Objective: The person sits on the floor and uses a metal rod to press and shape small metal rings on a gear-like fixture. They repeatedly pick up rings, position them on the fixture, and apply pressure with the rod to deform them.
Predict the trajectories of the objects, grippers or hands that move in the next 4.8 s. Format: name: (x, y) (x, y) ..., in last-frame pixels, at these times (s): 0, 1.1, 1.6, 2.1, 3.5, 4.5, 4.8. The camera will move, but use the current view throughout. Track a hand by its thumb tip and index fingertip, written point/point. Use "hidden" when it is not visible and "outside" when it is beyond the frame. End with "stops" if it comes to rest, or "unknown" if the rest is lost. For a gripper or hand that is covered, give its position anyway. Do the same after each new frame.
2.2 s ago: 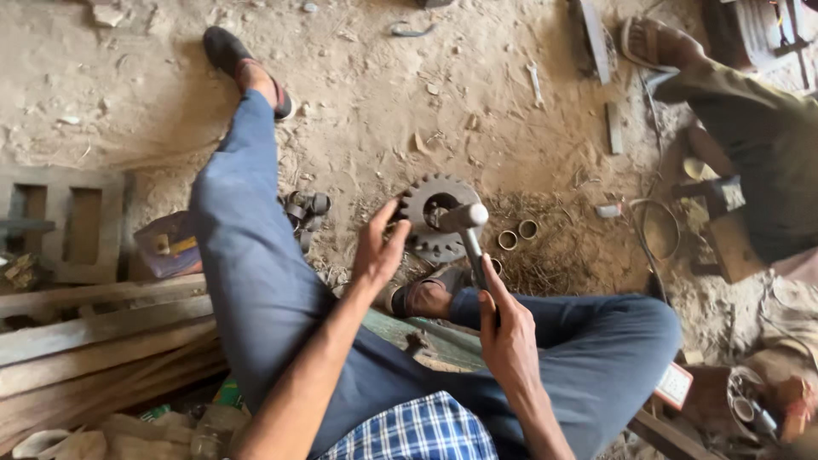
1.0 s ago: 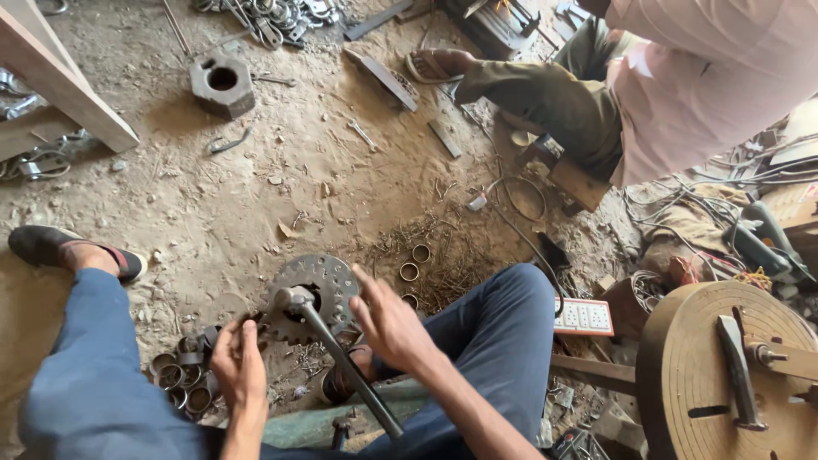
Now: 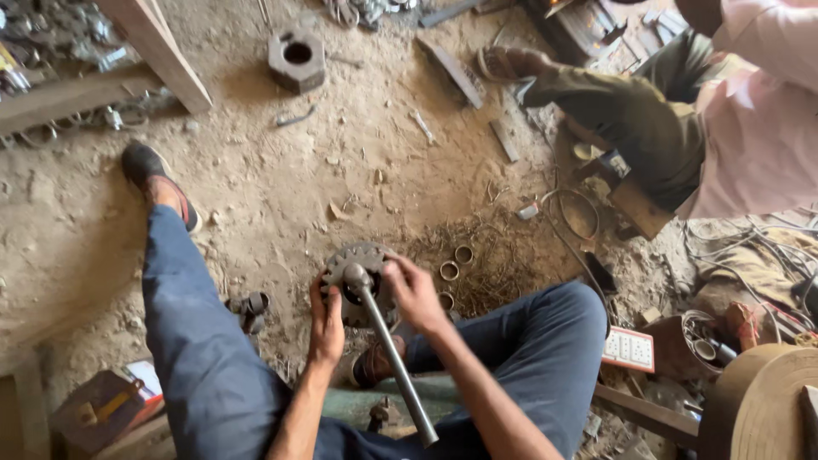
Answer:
wide metal ring: hidden (431, 297) (431, 250) (440, 247) (335, 344) (330, 338) (337, 337)
left hand: (331, 290)/(325, 267) (320, 283)/(312, 270) (332, 300)/(311, 276) (339, 290)/(324, 265) (346, 369)/(327, 314) (339, 360)/(328, 314) (349, 356)/(336, 314)
right hand: (391, 269)/(386, 262) (424, 309)/(426, 305) (438, 257)/(436, 242) (436, 251)/(447, 231) (355, 379)/(355, 363) (351, 364)/(356, 355) (357, 361)/(361, 352)

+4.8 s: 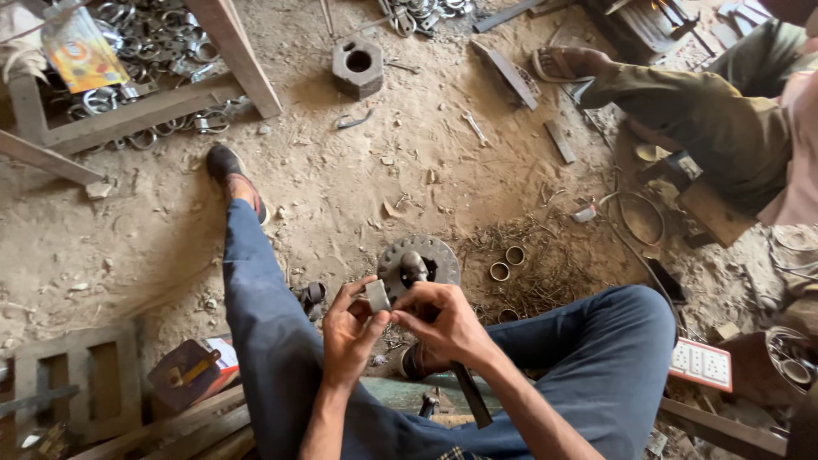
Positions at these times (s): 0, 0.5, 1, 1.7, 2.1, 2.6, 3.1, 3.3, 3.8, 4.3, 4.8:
left hand: (387, 313)/(376, 277) (382, 311)/(370, 284) (384, 317)/(374, 279) (384, 316)/(373, 281) (377, 320)/(376, 278) (384, 317)/(373, 279) (381, 318)/(380, 287) (382, 318)/(378, 285) (367, 312)/(381, 285) (365, 315)/(379, 290) (387, 323)/(386, 282)
right hand: (394, 319)/(399, 313) (391, 315)/(392, 303) (392, 321)/(396, 313) (394, 308)/(403, 310) (394, 317)/(399, 313) (394, 316)/(399, 311) (391, 331)/(406, 322) (387, 332)/(406, 324) (390, 336)/(393, 324) (392, 337)/(390, 322) (402, 331)/(406, 317)

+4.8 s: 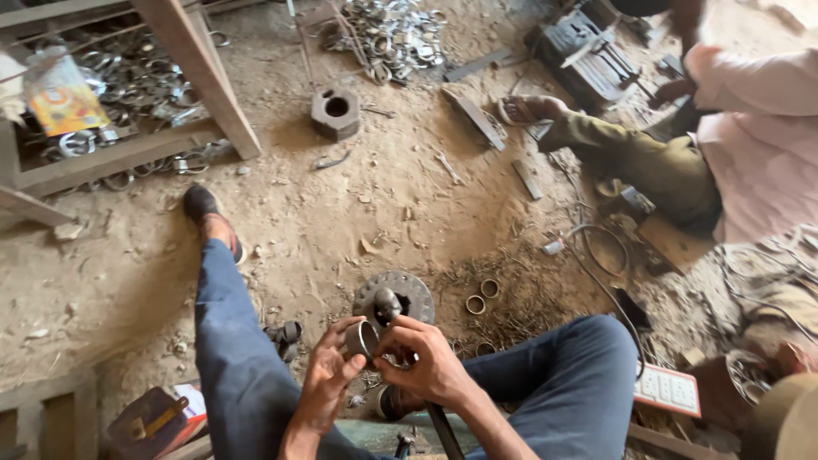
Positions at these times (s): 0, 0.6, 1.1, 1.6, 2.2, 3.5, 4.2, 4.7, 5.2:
wide metal ring: (362, 340) (356, 338) (346, 336) (378, 346) (366, 345) (356, 347) (358, 348) (353, 349) (358, 358)
left hand: (363, 359)/(363, 319) (347, 353)/(355, 321) (333, 342)/(339, 318) (366, 367)/(363, 322) (371, 368)/(359, 327) (353, 360)/(354, 327) (348, 360)/(361, 327) (340, 352)/(353, 328) (344, 355)/(363, 344)
right hand: (378, 366)/(382, 352) (377, 359)/(380, 354) (373, 368)/(369, 351) (381, 370)/(395, 361) (380, 365)/(393, 361) (373, 371)/(376, 360) (369, 379)/(379, 364) (369, 375)/(371, 359) (362, 391)/(373, 378)

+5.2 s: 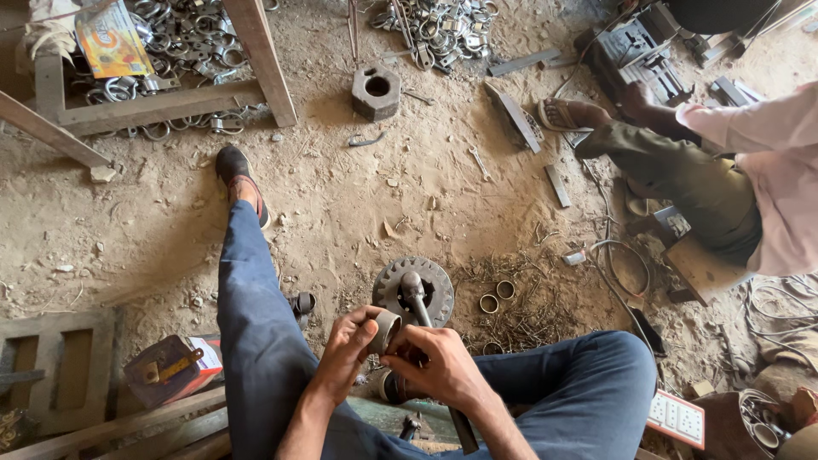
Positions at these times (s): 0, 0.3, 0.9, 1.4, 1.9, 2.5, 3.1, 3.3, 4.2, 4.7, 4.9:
metal-handled hammer: (440, 364) (440, 364) (440, 364) (440, 364) (430, 350) (466, 299) stops
wide metal ring: (385, 332) (376, 317) (392, 321) (398, 327) (378, 321) (370, 314) (347, 315) (358, 323) (387, 315) (384, 305) (390, 308)
small flat metal file: hidden hidden hidden hidden hidden hidden (394, 425) (405, 411) (425, 326) stops
left hand: (373, 326)/(389, 320) (353, 308)/(370, 303) (385, 331)/(395, 309) (392, 338)/(397, 316) (362, 318)/(384, 301) (381, 325)/(354, 280) (359, 338)/(328, 298) (373, 339)/(345, 298) (398, 332)/(385, 294) (401, 327)/(382, 287) (399, 323)/(383, 288)
right hand: (386, 364)/(398, 353) (388, 353)/(395, 343) (408, 323)/(414, 309) (413, 321)/(414, 313) (410, 370)/(416, 309) (423, 356)/(419, 330) (395, 438)/(387, 419) (397, 421)/(399, 413) (428, 328)/(425, 313) (424, 329)/(422, 310) (425, 325)/(424, 306)

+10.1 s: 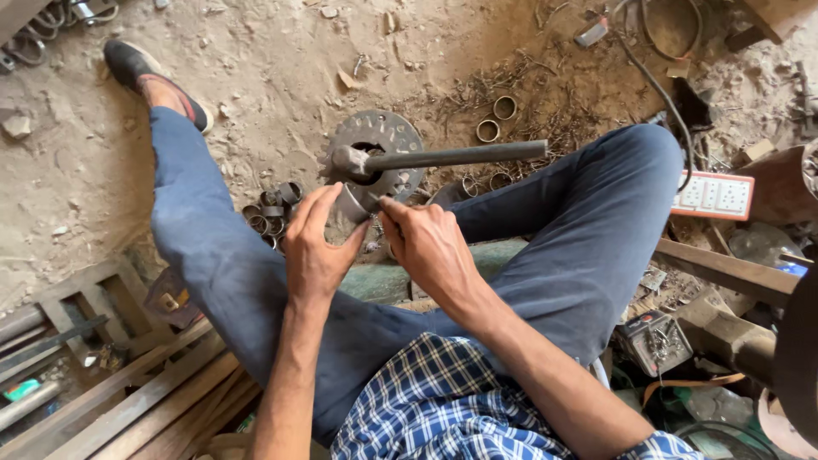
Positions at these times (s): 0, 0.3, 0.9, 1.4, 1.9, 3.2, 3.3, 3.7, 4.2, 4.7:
wide metal ring: (353, 204) (351, 209) (360, 206) (360, 207) (328, 209) (303, 242) (304, 252) (332, 240) (328, 239) (354, 239)
small flat metal file: (385, 208) (380, 213) (393, 214) (390, 216) (407, 215) (361, 203) (358, 206) (360, 212) (371, 209) (368, 204)
left hand: (365, 222)/(336, 185) (364, 222)/(331, 183) (370, 226)/(340, 185) (374, 221)/(342, 187) (351, 226)/(313, 188) (328, 254)/(283, 223) (331, 263)/(287, 225) (352, 266)/(321, 207) (351, 262)/(319, 207) (361, 273)/(342, 216)
right hand: (383, 216)/(383, 201) (380, 219)/(378, 200) (389, 217)/(387, 201) (386, 217)/(386, 202) (422, 226)/(411, 195) (391, 226)/(357, 204) (388, 227)/(356, 202) (368, 229)/(354, 212) (378, 228)/(380, 223) (369, 223)/(380, 218)

